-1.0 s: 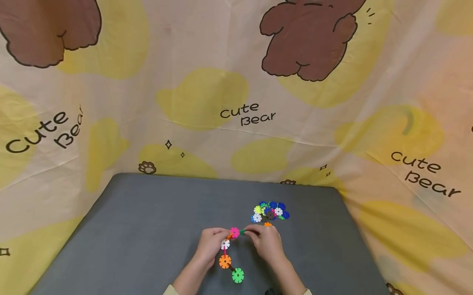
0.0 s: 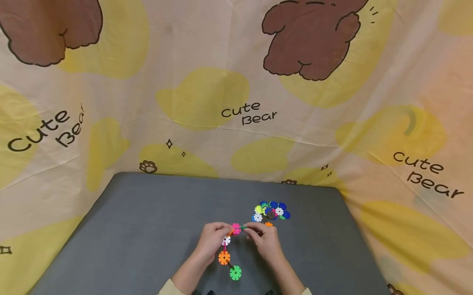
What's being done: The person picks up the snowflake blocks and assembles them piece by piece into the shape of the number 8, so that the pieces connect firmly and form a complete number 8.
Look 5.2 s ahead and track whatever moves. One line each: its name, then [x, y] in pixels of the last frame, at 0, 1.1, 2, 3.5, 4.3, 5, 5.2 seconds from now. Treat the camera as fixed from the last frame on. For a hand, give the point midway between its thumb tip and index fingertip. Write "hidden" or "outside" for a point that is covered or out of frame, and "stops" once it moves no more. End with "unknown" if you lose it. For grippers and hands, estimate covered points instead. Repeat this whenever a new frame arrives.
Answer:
multicolored snowflake block chain: [225, 250] [229, 245] [229, 249] [228, 251] [236, 252] [236, 246] [236, 246]
dark green snowflake block: [244, 228] [227, 218] [234, 222] [237, 226] [236, 230] [226, 226] [226, 226]
orange snowflake block: [269, 225] [267, 229] [243, 216] [243, 221] [239, 221] [228, 218] [228, 218]
left hand: [230, 229] [225, 219] [230, 224] [233, 228] [236, 223] [224, 221] [224, 221]
right hand: [240, 228] [264, 230] [241, 215] [239, 218] [242, 219] [285, 213] [290, 213]

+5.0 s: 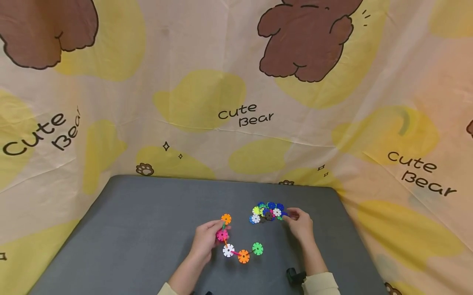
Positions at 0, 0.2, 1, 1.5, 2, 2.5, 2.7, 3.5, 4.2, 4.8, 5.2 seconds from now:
multicolored snowflake block chain: [234, 247] [234, 247] [234, 249] [231, 252] [230, 252] [227, 255] [226, 256] [228, 255] [228, 256] [231, 255] [232, 255]
dark green snowflake block: [224, 227] [224, 227] [225, 228] [225, 230] [225, 230] [227, 233] [227, 233] [223, 235] [220, 238] [223, 237] [225, 236]
orange snowflake block: [226, 219] [226, 219] [228, 221] [228, 223] [228, 222] [231, 224] [232, 225] [226, 227] [222, 229] [225, 229] [227, 228]
dark blue snowflake block: [284, 215] [284, 215] [284, 220] [265, 223] [245, 220] [240, 223] [240, 224] [233, 223] [228, 224] [231, 223] [233, 222]
white snowflake block: [277, 212] [277, 212] [277, 212] [277, 212] [277, 212] [277, 212] [277, 212] [276, 212] [276, 213] [276, 212] [255, 216]
right hand: [283, 213] [287, 214] [285, 224] [265, 223] [245, 222] [238, 225] [237, 226] [252, 211] [275, 210] [272, 215] [252, 217]

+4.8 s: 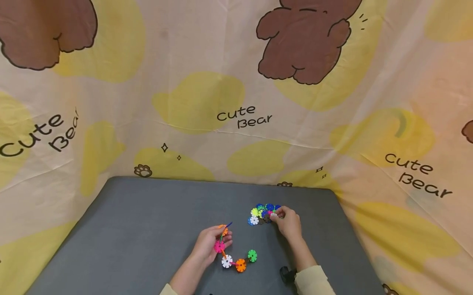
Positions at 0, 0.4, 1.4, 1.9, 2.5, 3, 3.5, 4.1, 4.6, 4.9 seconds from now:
dark green snowflake block: [221, 238] [223, 238] [227, 242] [229, 248] [228, 249] [224, 247] stops
orange snowflake block: [224, 230] [226, 229] [230, 233] [231, 240] [226, 241] [221, 239] stops
dark blue snowflake block: [229, 225] [232, 224] [235, 229] [235, 233] [229, 233] [224, 231] stops
white snowflake block: [274, 213] [254, 217] [240, 224] [239, 227] [232, 224] [226, 223] stops
light green snowflake block: [279, 218] [279, 218] [279, 218] [279, 218] hidden hidden [278, 217] [267, 219] [248, 221] [239, 226]
left hand: [224, 228] [226, 227] [231, 229] [233, 230] [228, 227] [221, 226] stops
right hand: [270, 216] [251, 218] [237, 224] [236, 223] [250, 213] [273, 213] [277, 219] [266, 222] [245, 223] [238, 228]

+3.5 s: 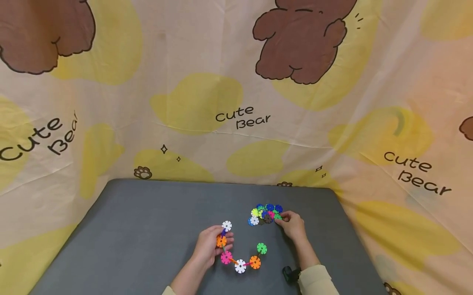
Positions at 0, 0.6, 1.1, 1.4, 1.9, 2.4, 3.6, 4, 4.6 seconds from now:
light green snowflake block: [278, 217] [267, 220] [248, 221] [239, 226] [239, 226] [240, 228] [230, 223] stops
brown snowflake block: [268, 220] hidden hidden hidden hidden hidden [268, 220] [265, 223] [248, 223]
right hand: [277, 219] [266, 222] [245, 223] [237, 228] [237, 229] [236, 231] [265, 218] [262, 224] [244, 221]

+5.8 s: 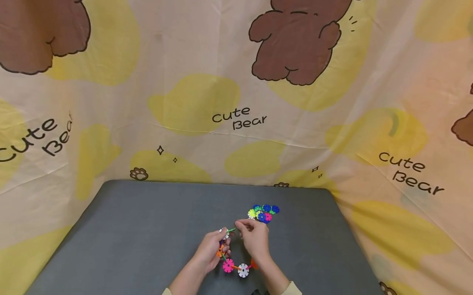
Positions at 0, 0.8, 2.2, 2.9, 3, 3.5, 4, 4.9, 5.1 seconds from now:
brown snowflake block: [239, 227] [235, 228] [228, 228] [228, 228] [228, 229] [229, 229] [229, 231] [227, 229] [225, 228]
dark blue snowflake block: [262, 217] [262, 217] [259, 221] [243, 228] [241, 230] [237, 231] [236, 234] [234, 229] [233, 228]
right hand: [233, 223] [234, 226] [258, 221] [241, 229] [239, 231] [235, 232] [233, 235] [251, 216] [261, 214]

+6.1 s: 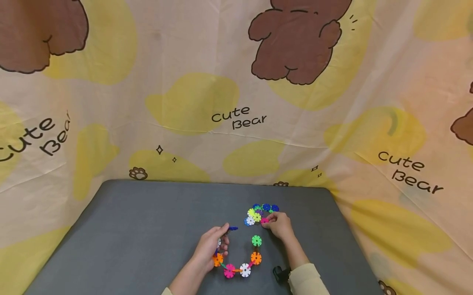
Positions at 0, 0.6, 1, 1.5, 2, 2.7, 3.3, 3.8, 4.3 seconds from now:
multicolored snowflake block chain: [234, 262] [233, 260] [233, 254] [233, 256] [233, 259] [232, 258] [230, 253] [234, 255] [238, 256]
dark green snowflake block: [224, 265] [224, 264] [224, 260] [225, 261] [224, 263] [223, 262] [223, 258] [227, 262] [242, 266]
orange snowflake block: [218, 260] [218, 257] [217, 254] [218, 255] [218, 257] [217, 256] [218, 253] [222, 256] [235, 266]
white snowflake block: [219, 243] [218, 241] [216, 238] [217, 239] [219, 241] [218, 240] [214, 233] [221, 238] [225, 255]
light green snowflake block: hidden hidden hidden hidden hidden hidden hidden [225, 230] [226, 245]
brown snowflake block: hidden hidden hidden hidden hidden [223, 224] [224, 223] [228, 224] [229, 238]
dark blue snowflake block: [233, 229] [231, 225] [227, 220] [229, 222] [232, 226] [232, 225] [233, 225] [235, 222] hidden
pink snowflake block: [265, 220] [257, 217] [258, 219] [245, 222] [241, 224] [241, 223] [239, 223] [242, 220] [237, 227]
right hand: [262, 223] [254, 220] [254, 221] [242, 220] [237, 222] [238, 222] [236, 223] [240, 218] [233, 225]

